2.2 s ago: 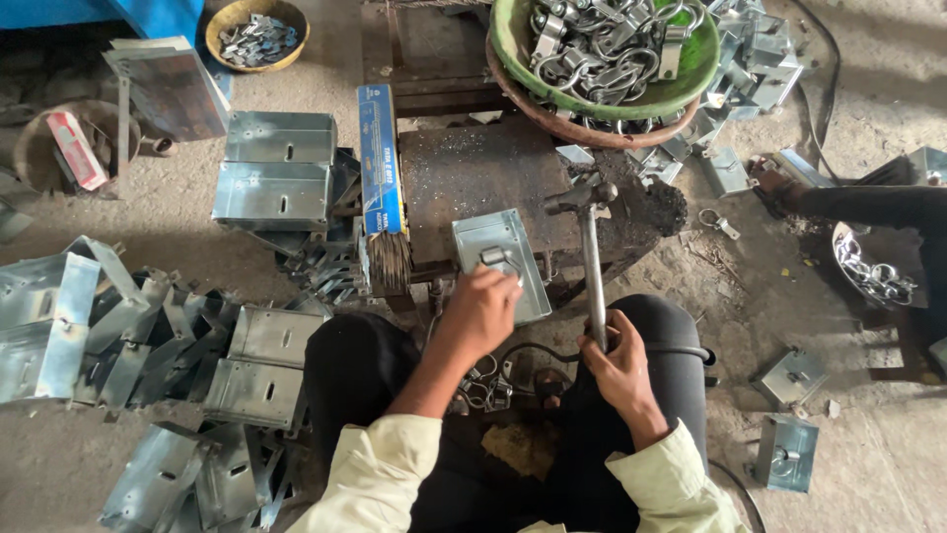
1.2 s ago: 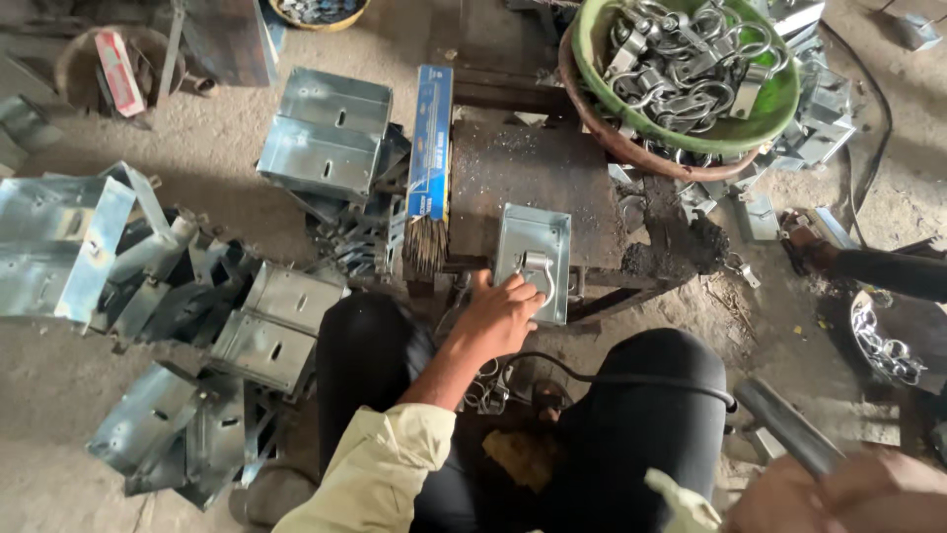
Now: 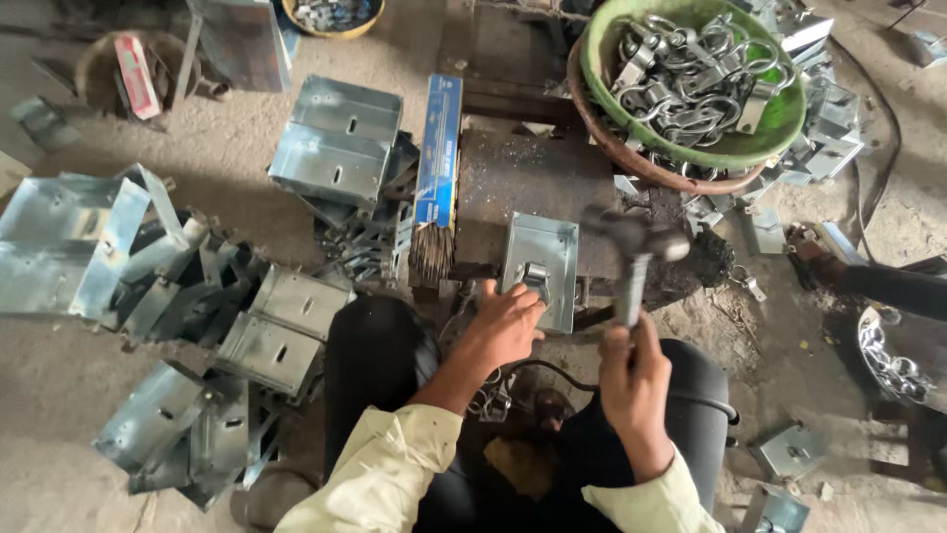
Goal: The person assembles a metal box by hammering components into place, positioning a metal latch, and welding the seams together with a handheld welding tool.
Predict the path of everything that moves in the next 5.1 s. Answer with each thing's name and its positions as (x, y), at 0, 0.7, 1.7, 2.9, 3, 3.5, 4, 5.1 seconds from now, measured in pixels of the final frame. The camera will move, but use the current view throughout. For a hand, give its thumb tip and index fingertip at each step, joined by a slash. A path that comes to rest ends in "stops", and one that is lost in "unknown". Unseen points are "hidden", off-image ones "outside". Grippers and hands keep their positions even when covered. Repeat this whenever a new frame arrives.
steel hammer: (633, 281) (671, 337) (600, 240) (624, 213) stops
galvanized metal box: (540, 272) (540, 208) (541, 198) (536, 182) (536, 182) (538, 197) (557, 202) (567, 190)
red and black welding electrode holder: (732, 417) (732, 417) (732, 417) (732, 417) (732, 417) (758, 406) (699, 285) (635, 258)
left hand: (537, 333)/(537, 314) (543, 138)/(522, 160) (553, 144)/(533, 173) (511, 238)/(504, 249) (505, 233)/(490, 244) (523, 187)/(520, 178) (537, 202)/(539, 193) (528, 191)/(534, 187)
right hand: (614, 327)/(617, 308) (651, 382)/(676, 367) (599, 285)/(613, 273) (778, 412)/(755, 433) (752, 421)/(736, 441) (769, 394)/(739, 383) (651, 312)/(684, 296) (562, 306)/(616, 282)

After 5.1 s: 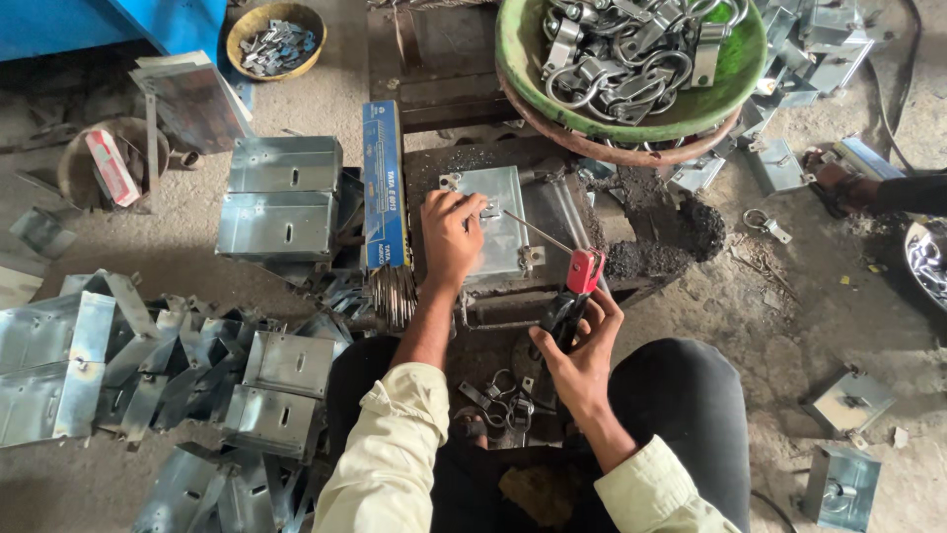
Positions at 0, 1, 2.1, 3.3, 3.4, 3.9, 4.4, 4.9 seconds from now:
red and black welding electrode holder: (571, 301) (564, 302) (560, 302) (558, 298) (569, 296) (556, 297) (551, 298) (784, 363)
right hand: (535, 332)/(593, 291) (530, 332)/(586, 291) (527, 331)/(584, 288) (526, 328)/(581, 286) (531, 324)/(591, 285) (525, 327)/(582, 283) (521, 329)/(577, 285) (834, 372)/(788, 339)

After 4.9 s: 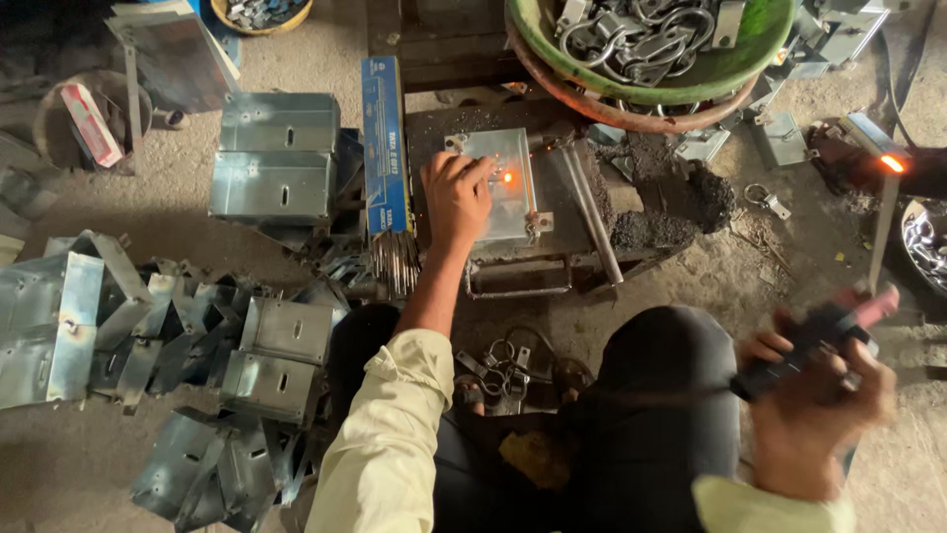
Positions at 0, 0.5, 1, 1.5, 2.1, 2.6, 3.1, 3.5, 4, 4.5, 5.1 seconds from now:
galvanized metal box: (496, 187) (510, 190) (500, 178) (573, 291) (573, 287) (536, 194) (497, 198) (497, 202) (513, 197) stops
metal ring latch: hidden hidden hidden (568, 248) (553, 291) hidden hidden hidden hidden hidden hidden
red and black welding electrode holder: (814, 341) (771, 435) (818, 478) (818, 478) (818, 478) (818, 478) (778, 455) (838, 309) (635, 291) (633, 272) (630, 260)
left hand: (483, 176)/(489, 163) (552, 248)/(465, 223) (534, 210)/(434, 205) (472, 301)/(568, 308) (480, 322)/(558, 303) (505, 253)/(469, 206) (453, 243)/(421, 181) (476, 254)/(438, 214) (468, 253)/(434, 206) (422, 228)/(398, 202) (404, 219)/(394, 201)
right hand: (857, 351)/(809, 316) (764, 427)/(761, 428) (798, 410)/(793, 392) (613, 280)/(691, 212) (547, 366)/(548, 343) (859, 396)/(834, 416) (729, 429)/(737, 404) (850, 281)/(820, 261) (576, 284)/(636, 242) (569, 288)/(624, 234) (564, 285)/(605, 236)

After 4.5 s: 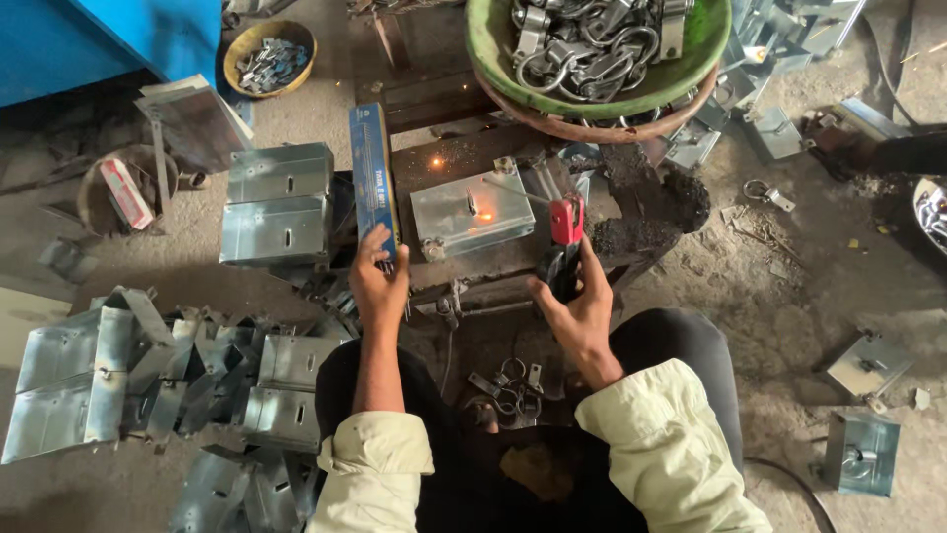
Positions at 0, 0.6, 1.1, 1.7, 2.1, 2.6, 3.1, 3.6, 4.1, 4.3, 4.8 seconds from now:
red and black welding electrode holder: (561, 252) (560, 247) (562, 249) (559, 250) (558, 251) (590, 244) (514, 280) (467, 292) (474, 286) stops
left hand: (404, 246)/(381, 225) (388, 239)/(377, 224) (384, 240)/(376, 226) (386, 240)/(378, 229) (386, 240)/(377, 228) (385, 240)/(377, 230) (375, 246)/(367, 237) (370, 246)/(361, 238) (367, 246)/(357, 237) (364, 246)/(357, 237) (356, 245)/(348, 237)
right hand: (532, 281)/(577, 229) (528, 280)/(561, 232) (530, 281)/(563, 236) (530, 280)/(563, 229) (533, 281)/(553, 234) (583, 253)/(584, 227) (500, 344)/(527, 263) (490, 350)/(470, 296) (485, 344)/(479, 288) stops

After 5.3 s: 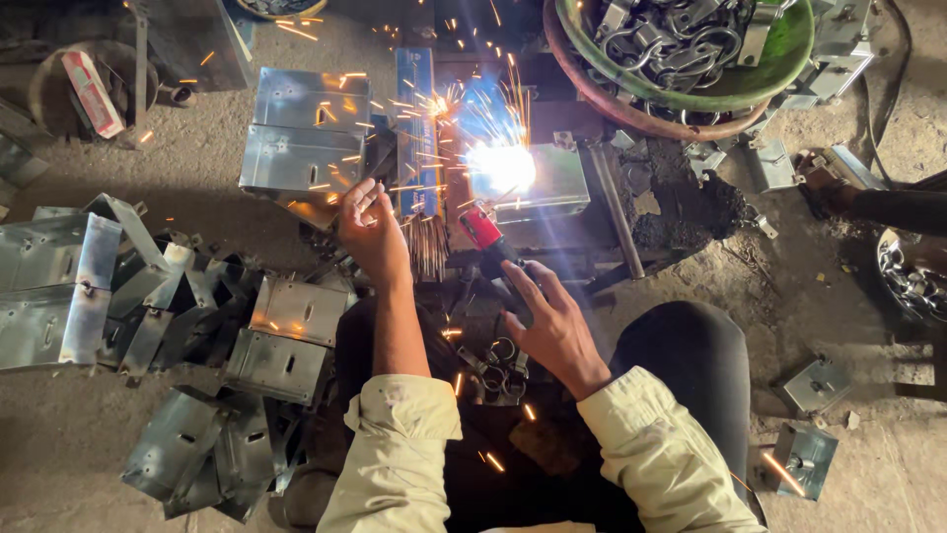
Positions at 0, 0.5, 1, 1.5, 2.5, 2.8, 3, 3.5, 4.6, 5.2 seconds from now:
galvanized metal box: (528, 181) (528, 181) (528, 181) (530, 176) (875, 300) (774, 514) outside outside hidden hidden
red and black welding electrode holder: (496, 258) (499, 255) (590, 259) (786, 381) (767, 396) (760, 401) stops
galvanized metal box: (175, 443) (175, 443) (175, 443) (175, 443) hidden hidden hidden hidden (167, 425) (204, 451)
left hand: (379, 192)/(372, 184) (374, 194)/(364, 182) (381, 186)/(377, 167) (486, 232)/(454, 144) (797, 391)/(773, 371) (516, 334)/(526, 302) (389, 330)/(399, 302) (395, 332)/(394, 298) (248, 439)/(228, 429) (178, 474)/(157, 468)
right hand: (504, 317)/(507, 261) (502, 313)/(510, 256) (578, 304)/(606, 264) (793, 384)/(775, 375) (795, 372)/(818, 363) (789, 510)/(794, 506) (782, 505)/(787, 502) outside (548, 332)/(544, 315) (546, 338)/(542, 316)

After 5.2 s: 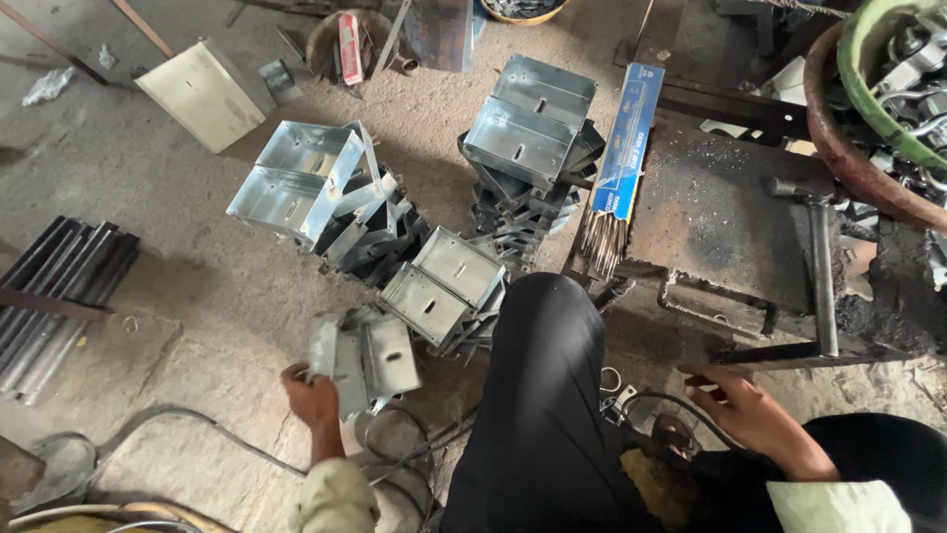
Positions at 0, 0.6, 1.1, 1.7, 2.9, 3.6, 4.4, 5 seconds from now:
steel hammer: (821, 264) (821, 264) (821, 264) (821, 264) (821, 264) (792, 256) (862, 438) (812, 347)
galvanized metal box: (339, 364) (438, 247) (709, 285) (744, 291) (718, 294) (716, 293) (722, 298) (722, 298)
metal ring latch: hidden hidden hidden hidden (729, 275) (727, 307) stops
left hand: (315, 374)/(303, 362) (379, 291)/(368, 274) (737, 339)/(759, 320) (719, 263)/(712, 231) (743, 264)/(742, 256) (731, 384)/(723, 340) (722, 370)/(730, 339) (719, 376)/(727, 346)
right hand: (688, 388)/(686, 365) (689, 395)/(686, 367) (723, 389)/(723, 369) (827, 153)/(875, 119) (724, 307)/(733, 291) (777, 316)/(803, 318) (805, 449)/(848, 408) (796, 394)/(828, 347)

